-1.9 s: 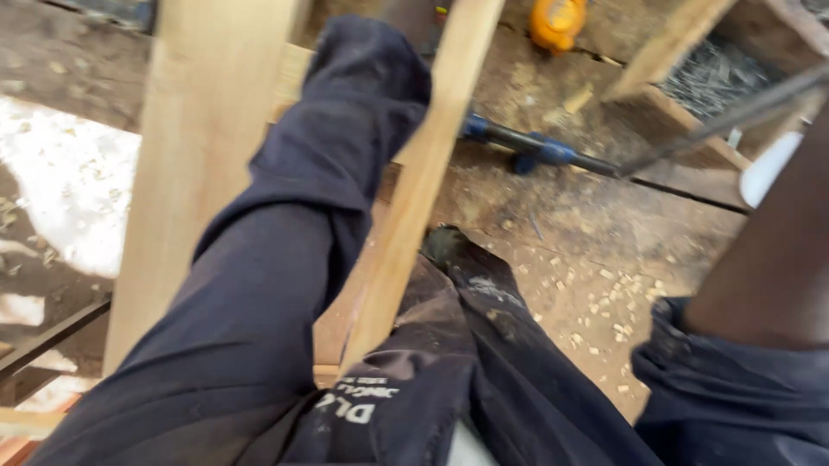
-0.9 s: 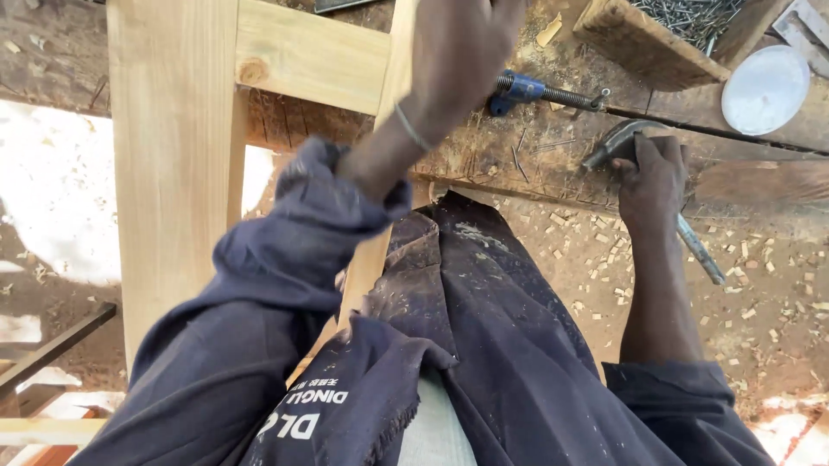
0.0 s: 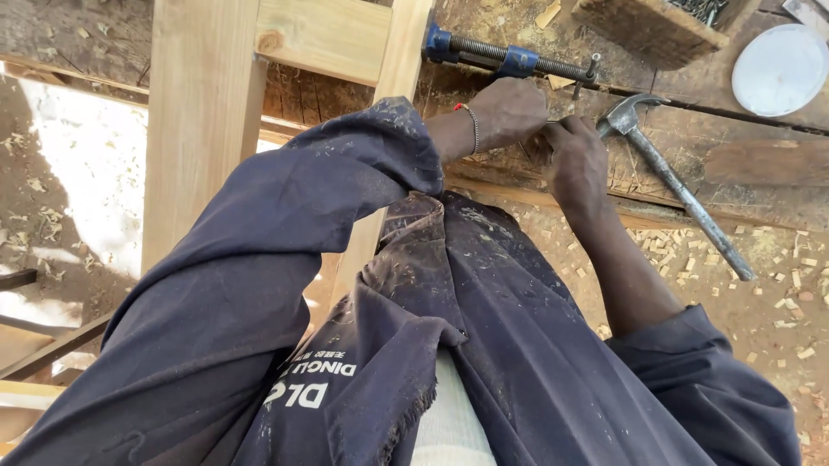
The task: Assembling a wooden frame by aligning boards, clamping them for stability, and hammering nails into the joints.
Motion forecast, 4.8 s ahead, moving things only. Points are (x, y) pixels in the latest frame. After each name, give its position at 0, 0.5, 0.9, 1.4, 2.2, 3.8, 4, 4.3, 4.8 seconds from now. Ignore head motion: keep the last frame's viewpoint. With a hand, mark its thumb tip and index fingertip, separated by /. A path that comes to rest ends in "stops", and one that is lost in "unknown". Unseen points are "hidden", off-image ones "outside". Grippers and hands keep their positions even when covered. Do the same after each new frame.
metal claw hammer: (674, 181) (674, 181) (674, 181) (674, 181) (674, 181) (662, 171) (702, 143) (587, 112) (390, 90)
small handful of steel nails: (549, 122) (530, 126) (544, 131) (516, 130) (506, 135) hidden hidden hidden hidden
left hand: (537, 119)/(518, 120) (500, 113)/(502, 122) (533, 108)/(527, 121) (514, 116)/(522, 107) (512, 120)/(528, 126) (205, 15)/(196, 5) (210, 20)/(196, 10) (218, 12)/outside (218, 19)/outside
right hand: (560, 147)/(538, 124) (512, 144)/(523, 144) (533, 167)/(547, 158) (535, 127)/(533, 132) (536, 103)/(535, 101) (665, 195)/(673, 202) (668, 174)/(680, 168) (559, 147)/(559, 110) (414, 144)/(404, 87)

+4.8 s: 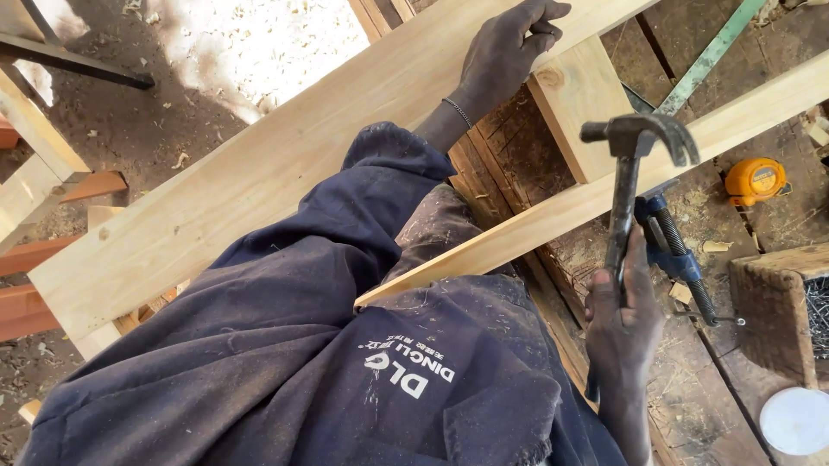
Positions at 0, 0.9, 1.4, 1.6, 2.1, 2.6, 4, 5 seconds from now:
metal claw hammer: (622, 220) (627, 149) (618, 112) (732, 202) (796, 136) (744, 79) (588, 181) (661, 137)
small handful of steel nails: hidden hidden hidden hidden (462, 56) (454, 71) hidden hidden
single steel nail: (528, 35) (532, 37) (554, 33) (549, 45) (549, 45) (549, 45) hidden hidden
left hand: (548, 38)/(561, 5) (550, 35)/(566, 8) (552, 40)/outside (542, 8)/outside (459, 22)/(480, 25) (450, 54)/(455, 36) outside (598, 19)/(581, 30)
right hand: (604, 275)/(640, 234) (618, 193)/(650, 150) (610, 163)/(640, 110) (792, 133)/(747, 163) (766, 106)/(733, 157) (702, 123)/(770, 52) (574, 220)/(605, 180) (638, 179)/(685, 134)

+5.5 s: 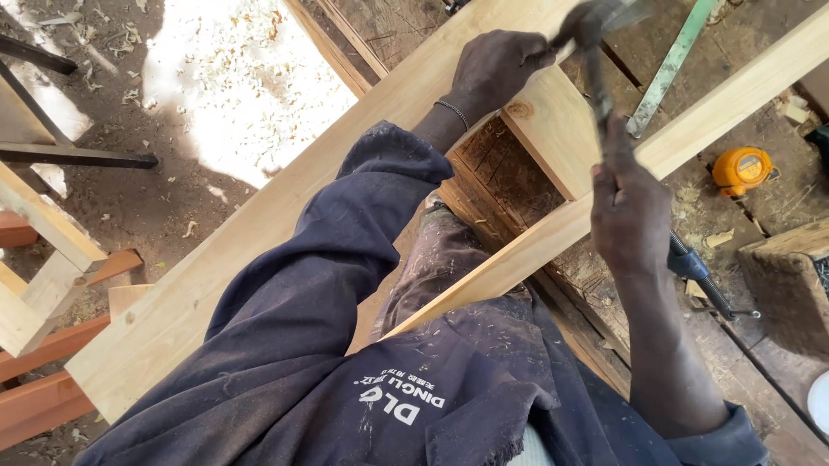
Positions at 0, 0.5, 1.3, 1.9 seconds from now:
metal claw hammer: (606, 119) (640, 116) (709, 114) (754, 169)
small handful of steel nails: hidden (452, 60) (448, 91) (446, 103)
left hand: (553, 56)/(540, 63) (461, 41)/(460, 35) (448, 57)/(463, 51) (441, 72)/(455, 59)
right hand: (601, 166)/(622, 117) (632, 155)/(633, 108) (672, 121)/(739, 52) (769, 115)/(745, 135)

